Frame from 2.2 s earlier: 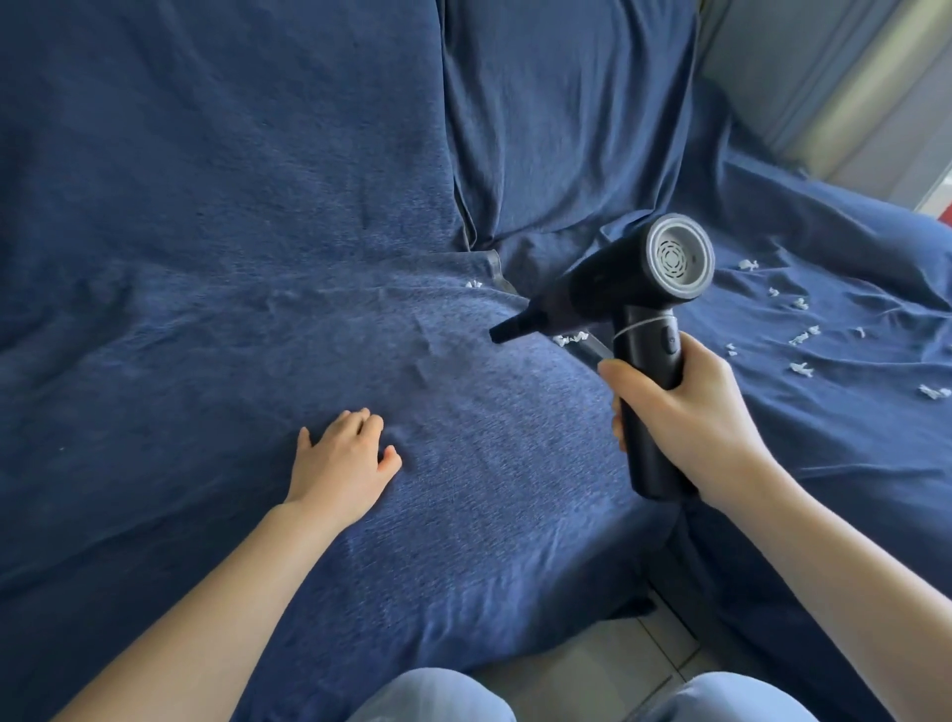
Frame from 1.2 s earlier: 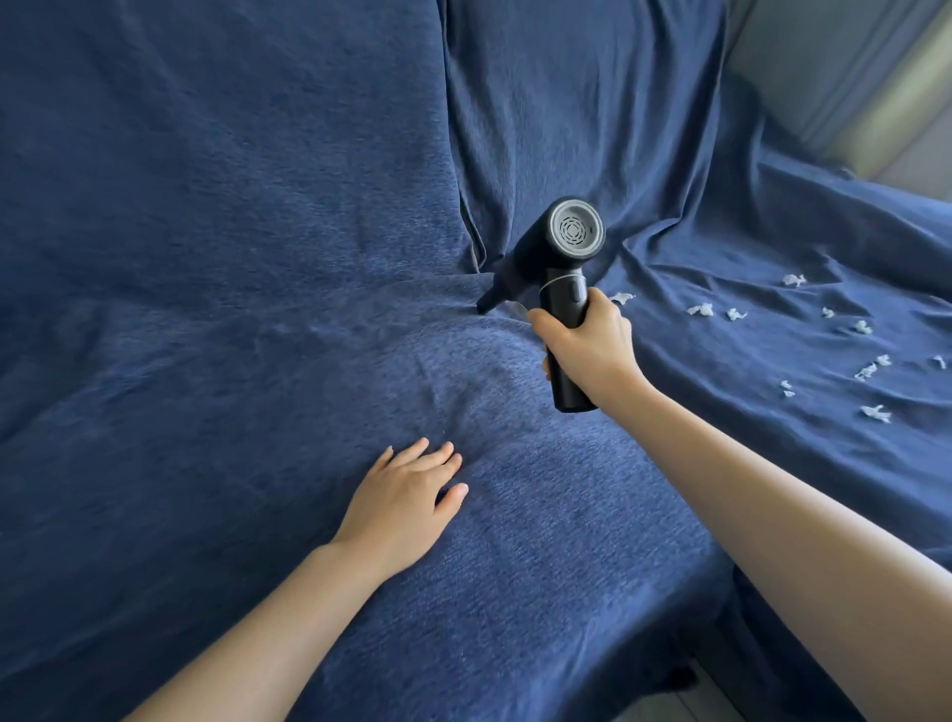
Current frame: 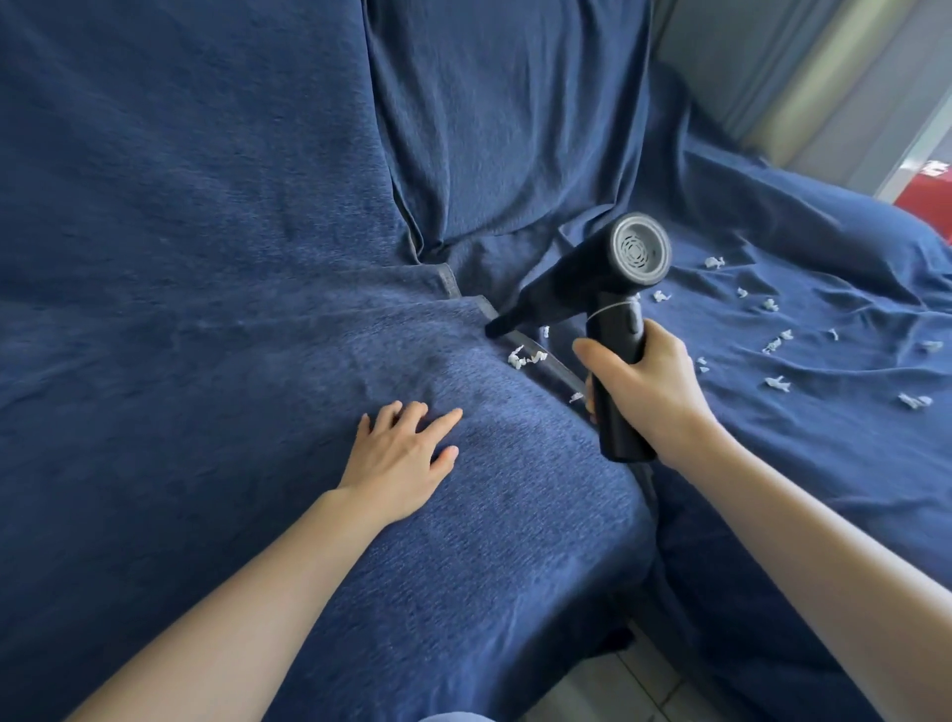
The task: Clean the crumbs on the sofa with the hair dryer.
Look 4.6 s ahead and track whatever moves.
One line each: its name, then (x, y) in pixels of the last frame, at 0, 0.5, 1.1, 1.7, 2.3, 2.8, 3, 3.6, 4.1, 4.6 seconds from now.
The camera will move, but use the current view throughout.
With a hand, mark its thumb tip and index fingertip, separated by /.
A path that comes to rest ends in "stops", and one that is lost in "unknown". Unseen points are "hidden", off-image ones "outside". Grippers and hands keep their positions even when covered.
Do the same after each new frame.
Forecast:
black hair-dryer-shaped handheld vacuum: (605, 295) (648, 293) (694, 333) (813, 398) (912, 444) outside (920, 487) (817, 355) (681, 301) (675, 278)
left hand: (453, 445)/(456, 405) (457, 445)/(458, 411) (462, 448)/(464, 409) (459, 456)/(478, 412) (443, 467)/(519, 425) (456, 462)/(516, 428) (459, 462)/(516, 427) (472, 462)/(520, 427) (537, 430)/(535, 427) (576, 412)/(575, 372)
right hand: (580, 346)/(602, 353) (615, 339)/(642, 349) (662, 392)/(689, 396) (776, 479)/(801, 481) (865, 521)/(898, 534) (920, 573)/outside (882, 574)/(912, 582) (777, 422)/(803, 428) (653, 349)/(673, 357) (652, 325)/(676, 330)

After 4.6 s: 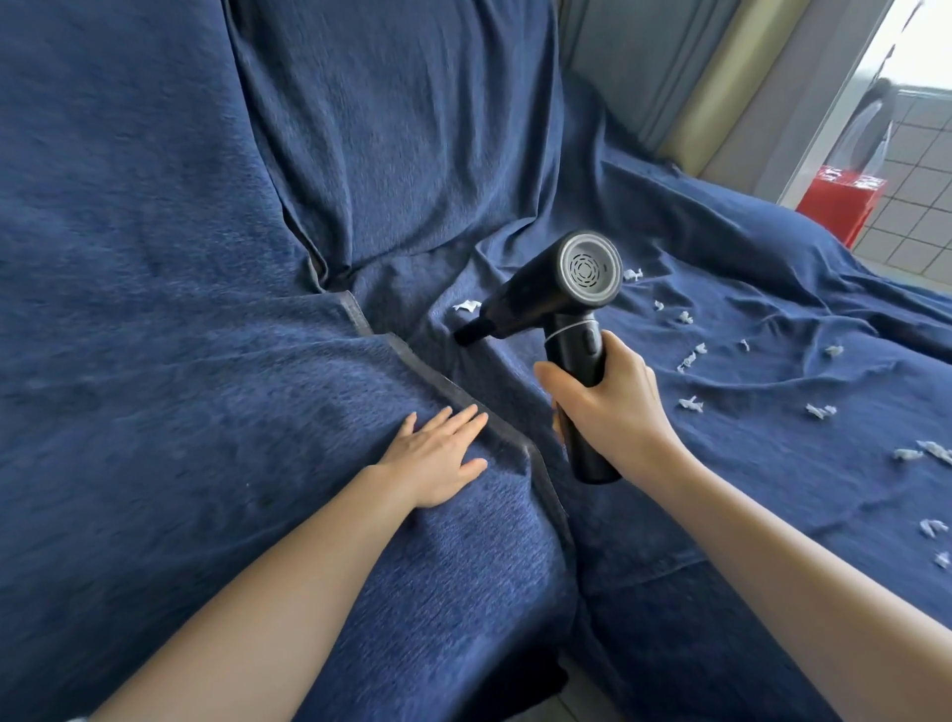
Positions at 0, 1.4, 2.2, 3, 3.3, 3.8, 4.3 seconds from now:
black hair-dryer-shaped handheld vacuum: (562, 313) (656, 272) (716, 284) (773, 273) (767, 265) (735, 240) (720, 238)
left hand: (484, 456)/(484, 409) (494, 456)/(494, 427) (498, 456)/(499, 418) (569, 418)/(549, 409) (591, 409)/(584, 372) (605, 404)/(587, 389) (612, 402)/(586, 388)
right hand: (543, 366)/(569, 370) (627, 311)/(653, 321) (688, 327)/(709, 333) (743, 309)/(764, 318) (737, 300)/(757, 309) (711, 271)/(729, 280) (700, 266)/(719, 272)

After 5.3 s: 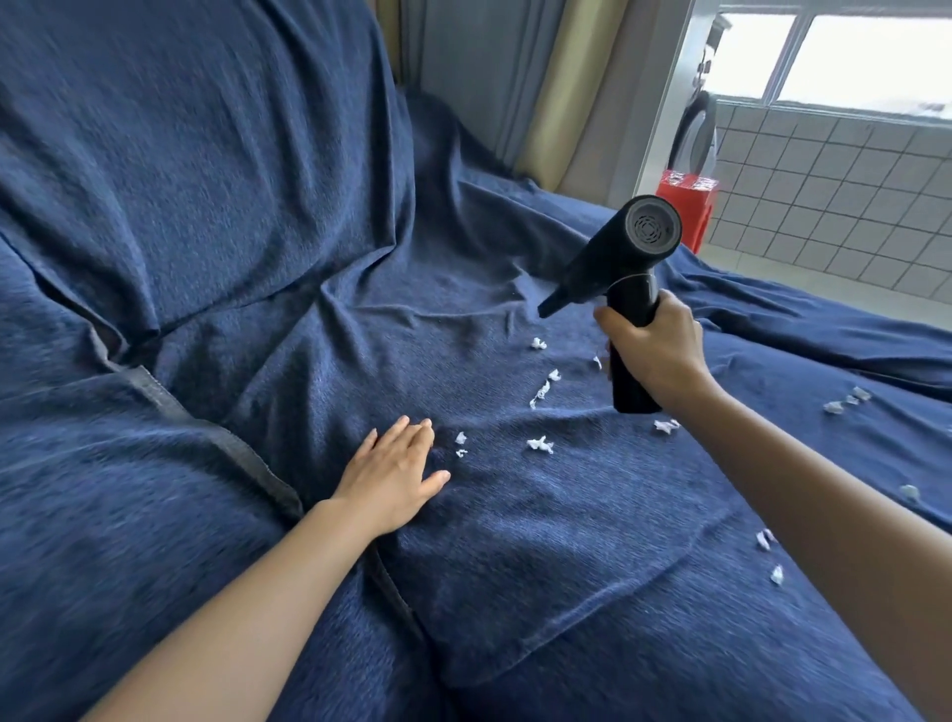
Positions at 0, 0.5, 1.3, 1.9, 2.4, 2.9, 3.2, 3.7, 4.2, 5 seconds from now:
black hair-dryer-shaped handheld vacuum: (622, 272) (647, 308) (675, 318) (680, 329) (706, 372) (762, 435) (770, 457) (654, 440) (895, 425) (816, 371)
left hand: (449, 466)/(431, 418) (444, 478)/(432, 457) (428, 494)/(461, 462) (435, 502)/(467, 463) (436, 514)/(483, 466) (433, 519)/(485, 472) (432, 526)/(483, 473) (435, 525)/(485, 474) (577, 522)/(570, 473) (630, 559)/(623, 506)
right hand: (599, 308)/(621, 314) (619, 356)/(643, 359) (639, 362)/(666, 369) (646, 381)/(678, 387) (673, 436)/(701, 441) (722, 523)/(750, 520) (732, 553)/(762, 549) (625, 534)/(667, 535) (837, 493)/(884, 506) (771, 426)/(808, 435)

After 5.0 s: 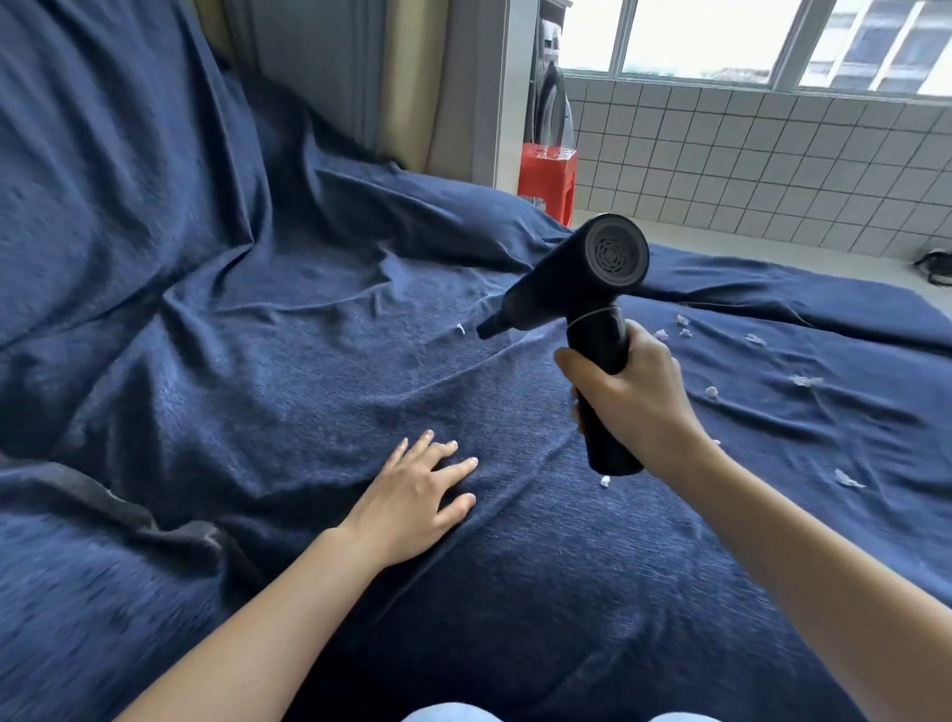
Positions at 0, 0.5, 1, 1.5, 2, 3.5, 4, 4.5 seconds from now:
black hair-dryer-shaped handheld vacuum: (583, 301) (537, 288) (612, 271) (612, 277) (696, 313) (771, 362) (862, 420) (944, 485)
left hand: (476, 495)/(479, 452) (486, 478)/(481, 436) (498, 475)/(484, 461) (504, 463)/(484, 452) (521, 467)/(513, 441) (531, 487)/(541, 452) (569, 515)/(540, 457) (568, 520)/(552, 464)
right hand: (558, 354)/(586, 355) (519, 328)/(544, 334) (587, 310)/(610, 315) (592, 310)/(613, 313) (667, 361)/(692, 365) (737, 408)/(763, 410) (813, 489)/(849, 495) (885, 570)/(923, 576)

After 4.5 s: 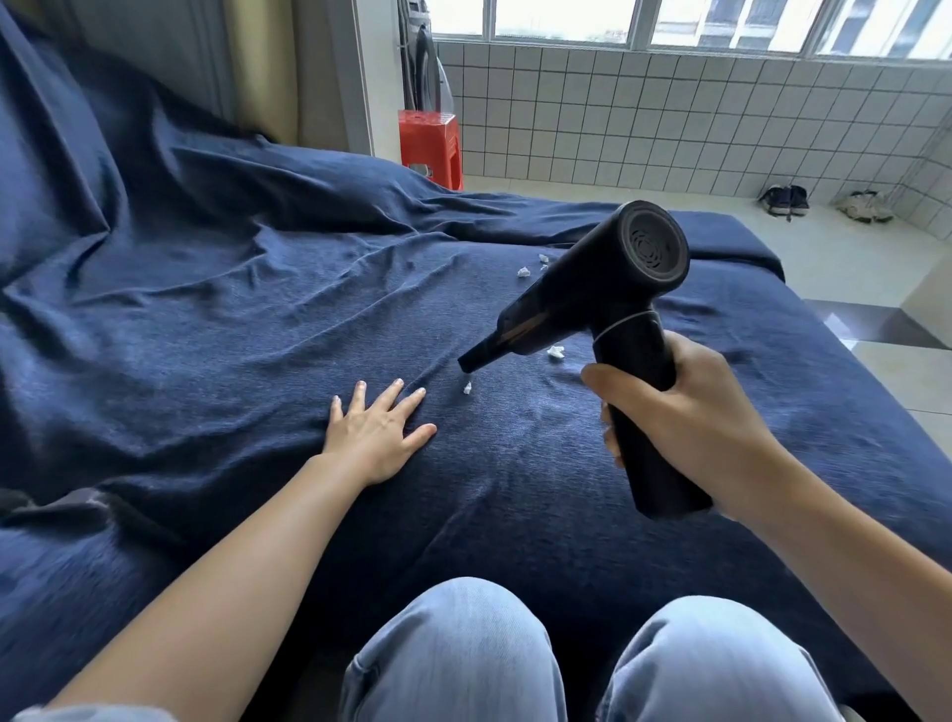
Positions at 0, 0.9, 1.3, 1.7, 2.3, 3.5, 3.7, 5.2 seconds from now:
black hair-dryer-shaped handheld vacuum: (611, 308) (691, 296) (688, 286) (663, 275) (666, 256) (618, 221) (604, 217) (738, 249)
left hand: (434, 424)/(421, 384) (459, 419)/(475, 390) (501, 418)/(497, 390) (516, 412)/(507, 380) (528, 411)/(512, 396) (537, 384)/(525, 363) (536, 382)/(524, 362) (555, 408)/(534, 370)
right hand: (584, 373)/(611, 374) (660, 356)/(688, 355) (658, 342)/(682, 342) (637, 324)/(659, 324) (642, 295)/(661, 297) (598, 251)/(616, 255) (588, 245)/(605, 247) (714, 284)/(731, 290)

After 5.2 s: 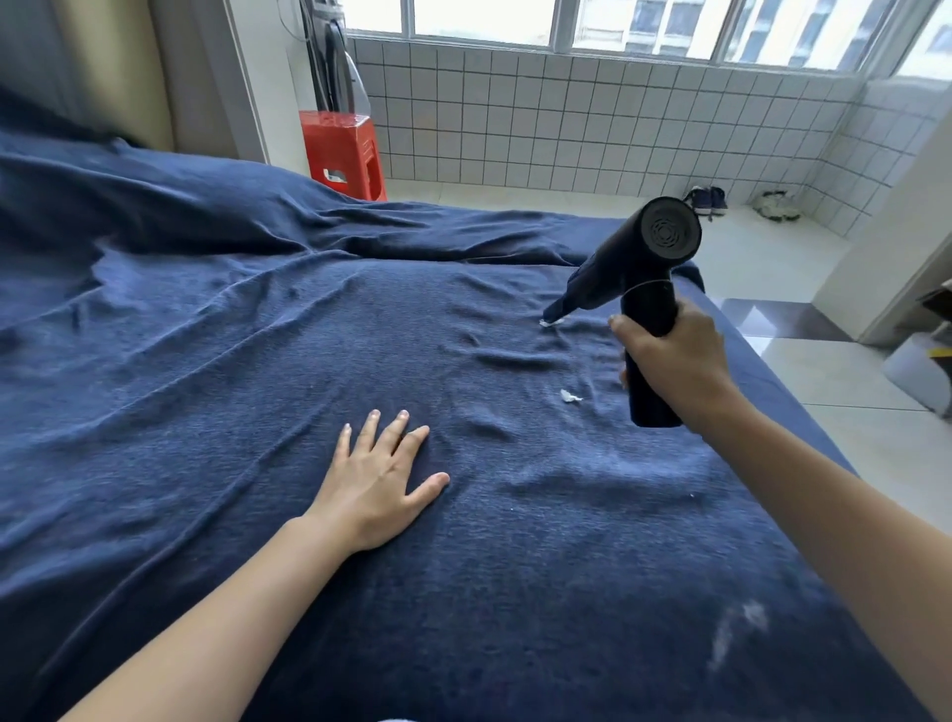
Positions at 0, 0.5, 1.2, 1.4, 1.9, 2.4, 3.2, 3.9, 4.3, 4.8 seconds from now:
black hair-dryer-shaped handheld vacuum: (637, 277) (666, 295) (746, 338) (756, 345) (756, 379) (730, 362) (687, 296) (537, 203) outside outside
left hand: (444, 472)/(425, 421) (445, 477)/(426, 423) (444, 475)/(426, 425) (441, 480)/(426, 431) (441, 484)/(427, 435) (441, 486)/(428, 436) (439, 457)/(428, 431) (420, 328)/(428, 323) (420, 243)/(436, 243) outside
right hand: (614, 318)/(634, 322) (636, 338)/(658, 340) (699, 395)/(735, 399) (708, 405)/(747, 413) (714, 453)/(754, 453) (688, 426)/(720, 431) (642, 334)/(668, 352) (550, 218)/(535, 245) outside/(557, 38) outside

